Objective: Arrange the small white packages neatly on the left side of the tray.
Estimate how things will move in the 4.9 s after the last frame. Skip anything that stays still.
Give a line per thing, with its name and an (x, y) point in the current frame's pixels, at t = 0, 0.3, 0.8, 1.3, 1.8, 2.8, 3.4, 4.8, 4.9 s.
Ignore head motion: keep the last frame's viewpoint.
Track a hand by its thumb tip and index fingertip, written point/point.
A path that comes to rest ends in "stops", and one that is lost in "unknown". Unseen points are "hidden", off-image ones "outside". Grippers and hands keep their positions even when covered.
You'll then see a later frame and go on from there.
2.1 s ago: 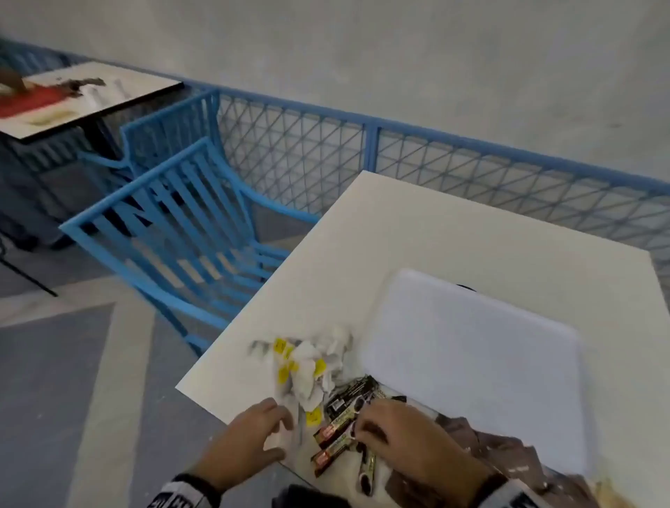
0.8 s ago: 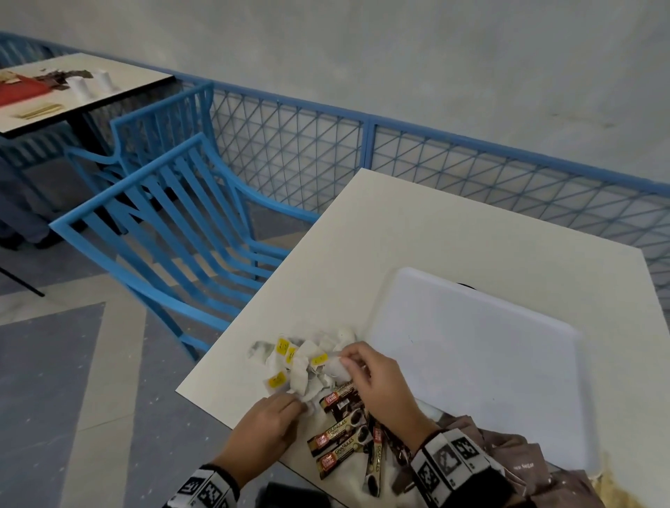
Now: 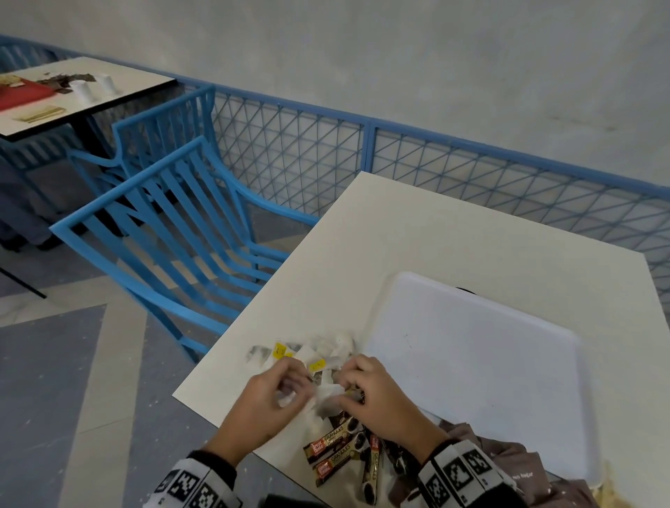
white tea bag with yellow tag: hidden hidden hidden hidden hidden hidden (437, 361) (433, 304) (428, 293)
bunch of yellow-tagged white tea bags: (293, 383) (267, 375) (273, 362) (281, 354) (353, 362) (456, 379) (409, 325) (375, 306) (364, 306)
left hand: (311, 390)/(309, 381) (284, 392)/(265, 373) (285, 368)/(278, 368) (284, 352)/(282, 356) (357, 355)/(362, 328) (467, 364)/(472, 359) (415, 313)/(428, 308) (379, 299)/(389, 303) (365, 297)/(378, 301)
right hand: (329, 394)/(334, 389) (363, 383)/(375, 395) (364, 385)/(378, 398) (372, 389)/(387, 401) (362, 379)/(364, 375) (455, 380)/(470, 357) (432, 371)/(434, 363) (432, 316)/(437, 317) (425, 307)/(429, 306)

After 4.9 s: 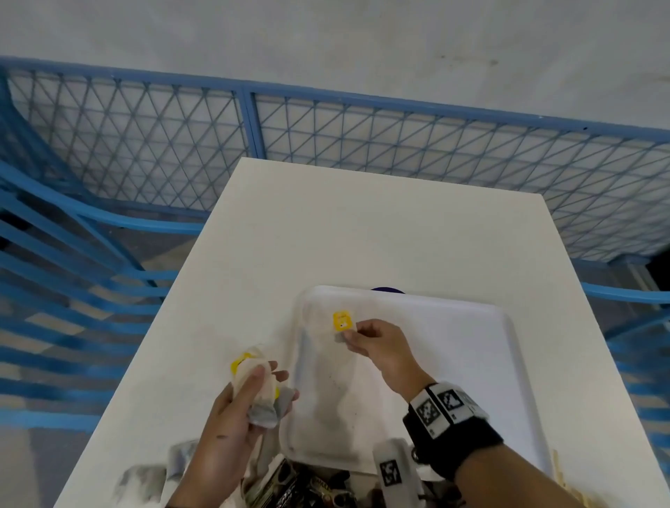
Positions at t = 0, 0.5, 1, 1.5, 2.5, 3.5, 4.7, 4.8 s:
white tea bag with yellow tag: (342, 325) (323, 291) (320, 288) stops
white tea bag with yellow tag: hidden hidden hidden hidden (321, 347) (339, 292) stops
white tea bag with yellow tag: hidden hidden hidden hidden (293, 363) (278, 361) (288, 352) (294, 354)
bunch of yellow-tagged white tea bags: (260, 385) (257, 376) (269, 365) (276, 354) (278, 354) (264, 356) (265, 348) (266, 348)
left hand: (260, 369)/(280, 364) (255, 358)/(279, 356) (269, 351)/(287, 345) (288, 339)/(297, 343) (300, 356)/(305, 340) (275, 355)/(283, 339) (284, 338)/(294, 349) (288, 341)/(291, 359)
right hand: (345, 337)/(349, 335) (322, 298)/(337, 297) (318, 297)/(328, 303) (291, 361)/(301, 353) (336, 353)/(324, 347) (353, 295)/(370, 285) (295, 353)/(298, 351) (299, 351)/(305, 352)

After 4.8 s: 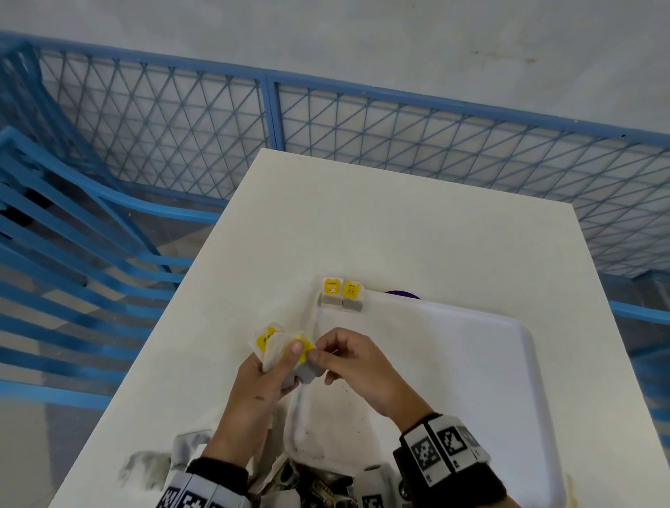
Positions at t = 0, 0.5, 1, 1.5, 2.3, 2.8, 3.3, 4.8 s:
white tea bag with yellow tag: (305, 357) (313, 347) (332, 307) stops
plain white tea bag: hidden hidden hidden hidden (321, 359) (333, 337) (344, 320) (351, 309)
bunch of yellow-tagged white tea bags: (276, 348) (259, 346) (245, 356) (263, 352) (276, 359) (289, 370) (266, 363) hidden
left hand: (299, 343)/(301, 360) (288, 347)/(285, 352) (257, 349)/(265, 348) (274, 351)/(283, 347) (291, 345)/(306, 357) (325, 374)/(323, 365) (286, 365)/(287, 357) (313, 381)/(310, 370)
right hand: (310, 353)/(315, 354) (320, 365)/(314, 353) (334, 321)/(345, 318) (333, 317)/(344, 315) (325, 362)/(331, 364) (327, 380)/(317, 375) (353, 341)/(368, 331) (313, 379)/(314, 375)

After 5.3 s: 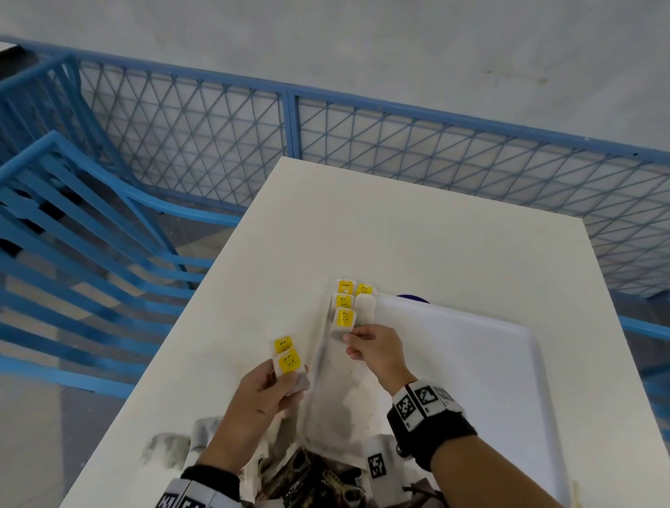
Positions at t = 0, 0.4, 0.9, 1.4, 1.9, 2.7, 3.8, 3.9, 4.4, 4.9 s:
white tea bag with yellow tag: (290, 366) (294, 364) (306, 355) (342, 345) (353, 368) (364, 329) stops
white tea bag with yellow tag: (283, 345) (283, 345) (287, 346) (303, 334) (297, 301) (340, 335) stops
bunch of plain white tea bags: (201, 437) (201, 437) (201, 437) (201, 437) (201, 437) (201, 437) (201, 437) (201, 437) (201, 437) outside
left hand: (293, 373)/(304, 371) (297, 373)/(302, 370) (316, 363)/(315, 359) (307, 340)/(319, 343) (304, 307)/(310, 304) (332, 336)/(328, 334) (224, 379)/(228, 370) (210, 412)/(211, 398) (206, 457)/(187, 418) (207, 454)/(202, 441)
right hand: (344, 336)/(348, 335) (339, 333)/(356, 329) (320, 372)/(315, 363) (360, 356)/(358, 350) (368, 366)/(357, 361) (367, 338)/(373, 338) (315, 395)/(312, 396) (299, 413)/(292, 410) (270, 424)/(260, 413) (288, 472)/(260, 441)

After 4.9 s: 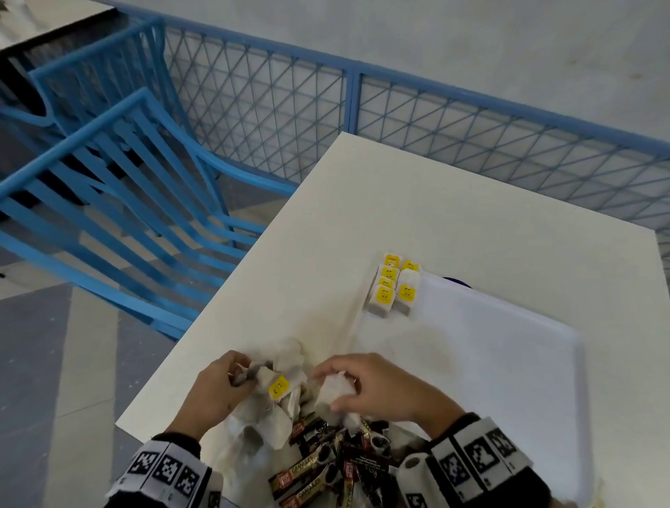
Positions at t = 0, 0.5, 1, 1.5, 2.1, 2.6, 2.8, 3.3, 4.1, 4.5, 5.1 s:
plain white tea bag: hidden hidden hidden hidden (377, 388) (377, 388) (377, 388) (381, 374) (399, 352) (385, 339) (409, 312)
bunch of plain white tea bags: (270, 385) (258, 387) (253, 382) (326, 359) (373, 338) (361, 347) (342, 348) (340, 364) (397, 392) (387, 374) (361, 342)
left hand: (255, 382)/(252, 370) (247, 374)/(246, 367) (243, 365)/(244, 350) (297, 343)/(313, 335) (368, 342)/(358, 311) (337, 319)/(346, 316) (316, 322)/(325, 323) (323, 339)/(323, 341) (373, 382)/(393, 380) (369, 363)/(383, 364) (336, 342)/(348, 339)
right hand: (330, 403)/(308, 374) (314, 399)/(283, 361) (315, 366)/(302, 366) (329, 363)/(321, 349) (345, 336)/(359, 319) (385, 310)/(377, 314) (381, 365)/(380, 350) (385, 379)/(389, 378) (395, 358)/(378, 337) (384, 354)/(381, 338) (407, 327)/(412, 326)

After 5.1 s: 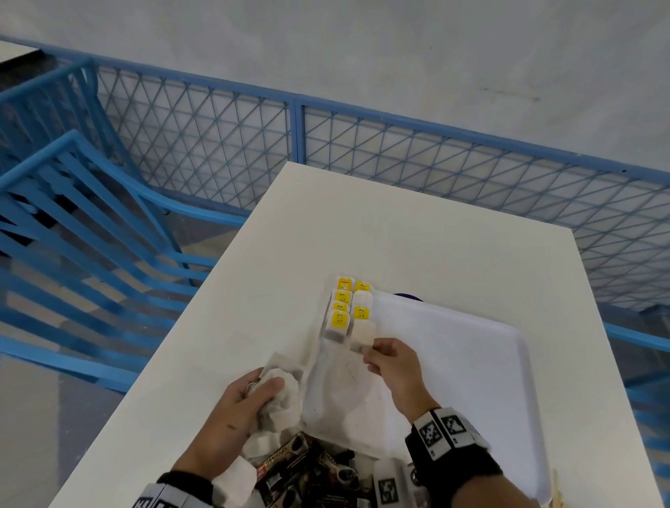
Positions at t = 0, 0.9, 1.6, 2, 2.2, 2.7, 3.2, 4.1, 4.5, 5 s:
plain white tea bag: hidden hidden (316, 359) (346, 351) (326, 355) (314, 358) (335, 335) (329, 335) stops
plain white tea bag: hidden hidden hidden (290, 367) (315, 381) (293, 371) (265, 350) (283, 353) (301, 355) (343, 375)
bunch of plain white tea bags: (280, 390) (289, 382) (285, 386) (278, 395) (304, 408) (279, 397) (260, 381) (276, 384) (279, 392) (274, 399)
left hand: (287, 379)/(301, 373) (293, 369)/(305, 364) (302, 397)/(303, 359) (296, 400)/(304, 364) (320, 409)/(324, 363) (296, 406)/(305, 378) (273, 385)/(283, 361) (285, 379)/(295, 358) (291, 391)/(300, 369) (283, 398)/(292, 365)
right hand: (363, 349)/(368, 348) (313, 354)/(320, 358) (319, 358)/(319, 356) (340, 347)/(347, 351) (330, 346)/(322, 358) (319, 372)/(316, 363) (338, 354)/(342, 351) (305, 343)/(301, 358) (315, 356)/(311, 353) (349, 361)/(350, 366)

